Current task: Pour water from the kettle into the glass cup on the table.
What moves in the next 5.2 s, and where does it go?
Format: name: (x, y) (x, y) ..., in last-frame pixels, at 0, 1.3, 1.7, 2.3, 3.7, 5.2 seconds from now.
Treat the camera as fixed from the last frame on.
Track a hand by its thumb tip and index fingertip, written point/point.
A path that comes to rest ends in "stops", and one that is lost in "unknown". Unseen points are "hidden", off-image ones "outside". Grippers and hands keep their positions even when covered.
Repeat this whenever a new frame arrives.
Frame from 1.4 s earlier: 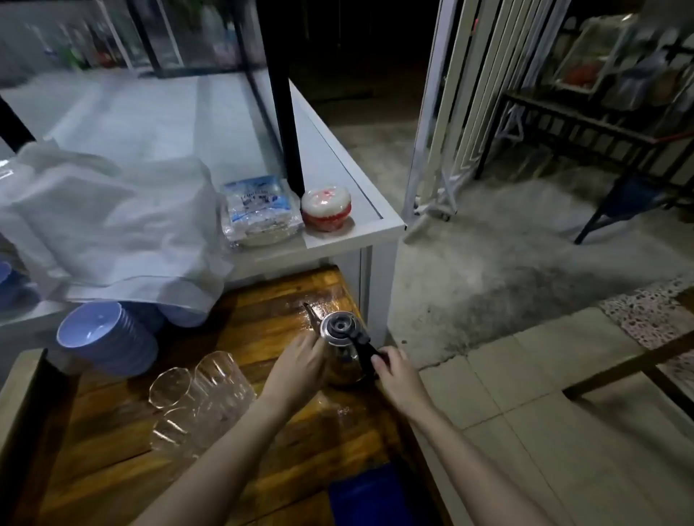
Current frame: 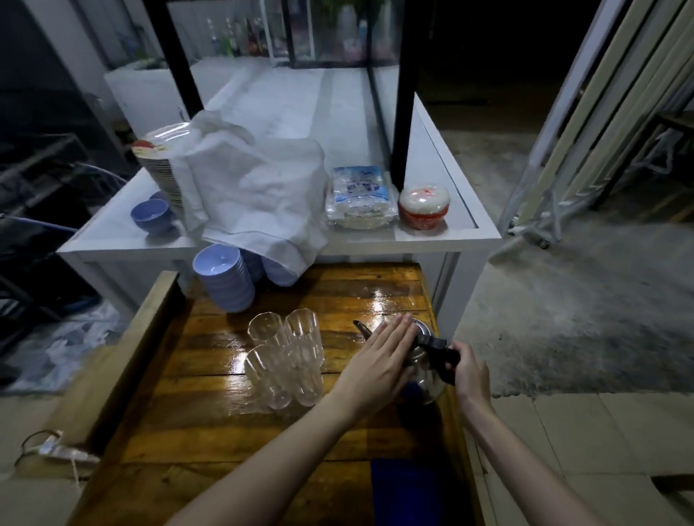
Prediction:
steel kettle with black handle: (420, 367) (380, 382) (383, 376) (385, 373) (391, 369) (352, 356)
left hand: (415, 363)/(412, 321) (355, 375)/(347, 327) (357, 371)/(344, 323) (357, 367)/(343, 320) (360, 366)/(346, 319) (321, 351)/(312, 307)
right hand: (457, 340)/(441, 348) (403, 324)/(394, 349) (402, 315)/(397, 346) (400, 310)/(397, 341) (401, 303)/(403, 338) (371, 287)/(369, 317)

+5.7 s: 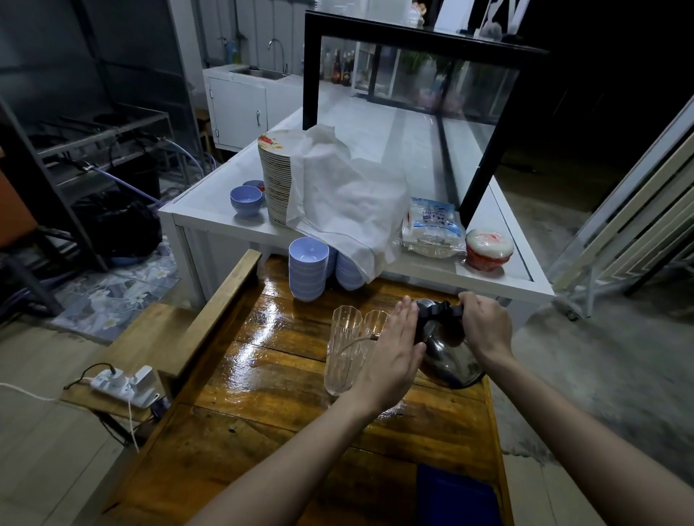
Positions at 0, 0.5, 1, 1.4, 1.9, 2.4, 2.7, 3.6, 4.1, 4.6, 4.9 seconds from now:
steel kettle with black handle: (447, 347) (450, 345) (450, 338) (450, 335) (450, 335) (452, 334) (455, 339) (474, 329) (468, 315) (460, 309) (464, 306)
left hand: (422, 340)/(413, 301) (422, 340)/(413, 301) (421, 334)/(411, 296) (420, 330)/(410, 292) (420, 331)/(410, 292) (423, 331)/(412, 291) (427, 331)/(418, 292) (453, 317)/(448, 284) (443, 313)/(432, 279) (437, 308)/(424, 276) (439, 309)/(424, 276)
right hand: (466, 291)/(462, 321) (466, 289)/(467, 321) (466, 282)/(469, 312) (465, 277)/(468, 309) (464, 278)/(464, 309) (467, 277)/(469, 309) (474, 283)/(471, 313) (500, 284)/(489, 305) (481, 267)/(480, 296) (469, 260)/(470, 287) (470, 256)/(473, 284)

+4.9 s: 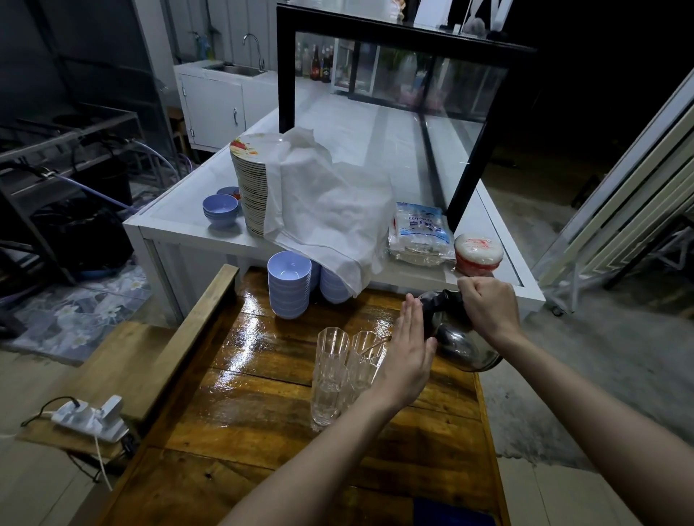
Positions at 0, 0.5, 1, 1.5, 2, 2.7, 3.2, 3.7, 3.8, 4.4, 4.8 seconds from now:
steel kettle with black handle: (460, 333) (460, 328) (462, 328) (459, 324) (468, 339) (435, 332) (409, 321) (409, 319) (410, 319) (409, 316) (400, 311)
left hand: (433, 336)/(416, 298) (432, 333)/(414, 296) (435, 333)/(415, 295) (433, 330)/(412, 291) (440, 330)/(428, 292) (409, 318)/(399, 282) (384, 320)/(365, 286) (387, 322)/(367, 288) (388, 323)/(368, 288) (388, 321)/(364, 288) (383, 322)/(356, 290)
right hand: (465, 277)/(469, 307) (462, 272)/(468, 302) (467, 268)/(470, 300) (460, 261)/(466, 294) (486, 279)/(483, 312) (454, 272)/(447, 301) (413, 260)/(415, 294) (410, 260)/(416, 293) (411, 261)/(417, 292) (409, 259)/(413, 292) (394, 255)/(401, 286)

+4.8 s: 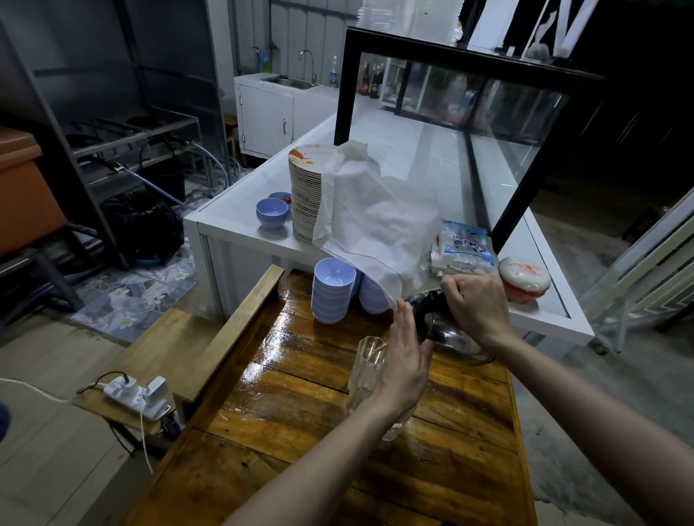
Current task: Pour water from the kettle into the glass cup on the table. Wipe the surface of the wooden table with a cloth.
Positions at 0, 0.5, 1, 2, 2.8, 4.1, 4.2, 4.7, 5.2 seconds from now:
steel kettle with black handle: (450, 328) (444, 321) (439, 317) (480, 394) (479, 427) (498, 419) stops
folded blue cloth: outside outside outside outside outside outside outside outside (302, 506)
left hand: (431, 337)/(405, 302) (430, 339)/(397, 306) (428, 339)/(396, 305) (509, 369)/(501, 337) (526, 435)/(524, 398) outside/(239, 482) (233, 511)/(232, 465) (209, 479)/(207, 439) (207, 475)/(208, 437)
right hand: (449, 272)/(453, 303) (437, 272)/(443, 299) (435, 270)/(441, 297) (545, 361)/(530, 377) (539, 438)/(525, 442) outside outside/(416, 523) (311, 517)/(344, 481) (268, 488)/(294, 452)

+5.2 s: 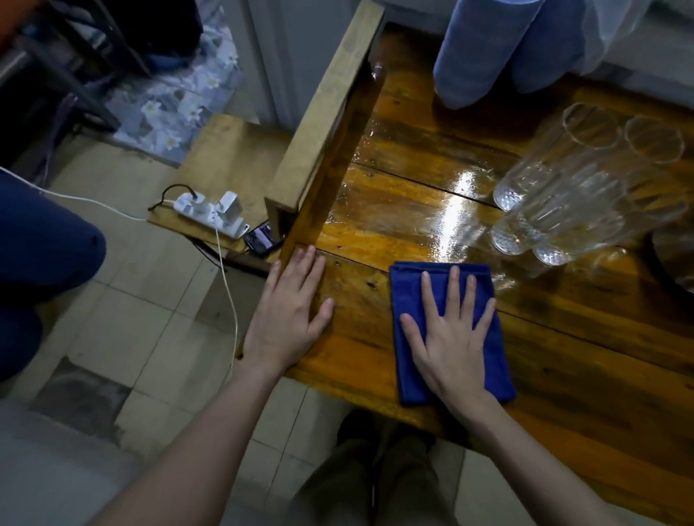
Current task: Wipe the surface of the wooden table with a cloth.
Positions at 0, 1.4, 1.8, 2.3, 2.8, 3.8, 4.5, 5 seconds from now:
folded blue cloth: (448, 332) (354, 203) (375, 188) (407, 262) (475, 364) (420, 214) (382, 147) (360, 243)
left hand: (330, 296)/(319, 255) (310, 286)/(307, 249) (310, 285)/(308, 248) (310, 284)/(308, 249) (311, 287)/(310, 251) (310, 288)/(308, 250) (312, 288)/(306, 251) (304, 282)/(294, 249)
right hand: (407, 313)/(431, 275) (320, 210)/(335, 178) (344, 198)/(350, 162) (367, 264)/(382, 221) (394, 336)/(413, 286) (398, 213)/(428, 184) (363, 147)/(389, 121) (321, 255)/(336, 214)

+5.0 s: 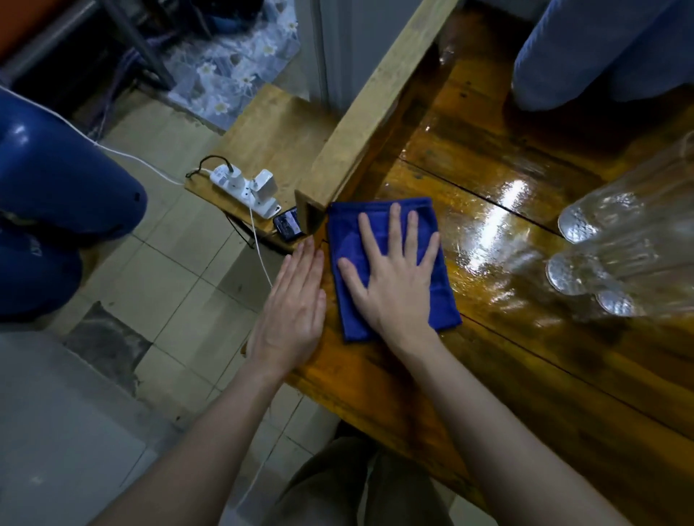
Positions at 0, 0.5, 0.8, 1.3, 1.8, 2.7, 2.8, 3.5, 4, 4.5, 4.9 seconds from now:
folded blue cloth: (390, 268) (458, 374) (508, 398) (459, 301) (460, 189) (425, 297) (451, 325) (476, 243) (470, 156) (398, 233) (427, 332)
left hand: (322, 287)/(318, 247) (353, 316)/(349, 265) (353, 317)/(345, 261) (352, 316)/(344, 260) (353, 315)/(343, 258) (353, 314)/(339, 257) (354, 315)/(339, 255) (350, 311)/(336, 256) (351, 313)/(334, 255) (333, 295)/(325, 253) (330, 293)/(327, 256)
right hand: (345, 260)/(368, 216) (417, 363)/(445, 313) (463, 375)/(497, 329) (417, 270)/(454, 235) (422, 171)/(455, 141) (382, 293)/(404, 244) (404, 318)/(426, 266) (437, 217)/(473, 185) (433, 139)/(471, 112) (352, 225)/(384, 188) (384, 328)/(413, 277)

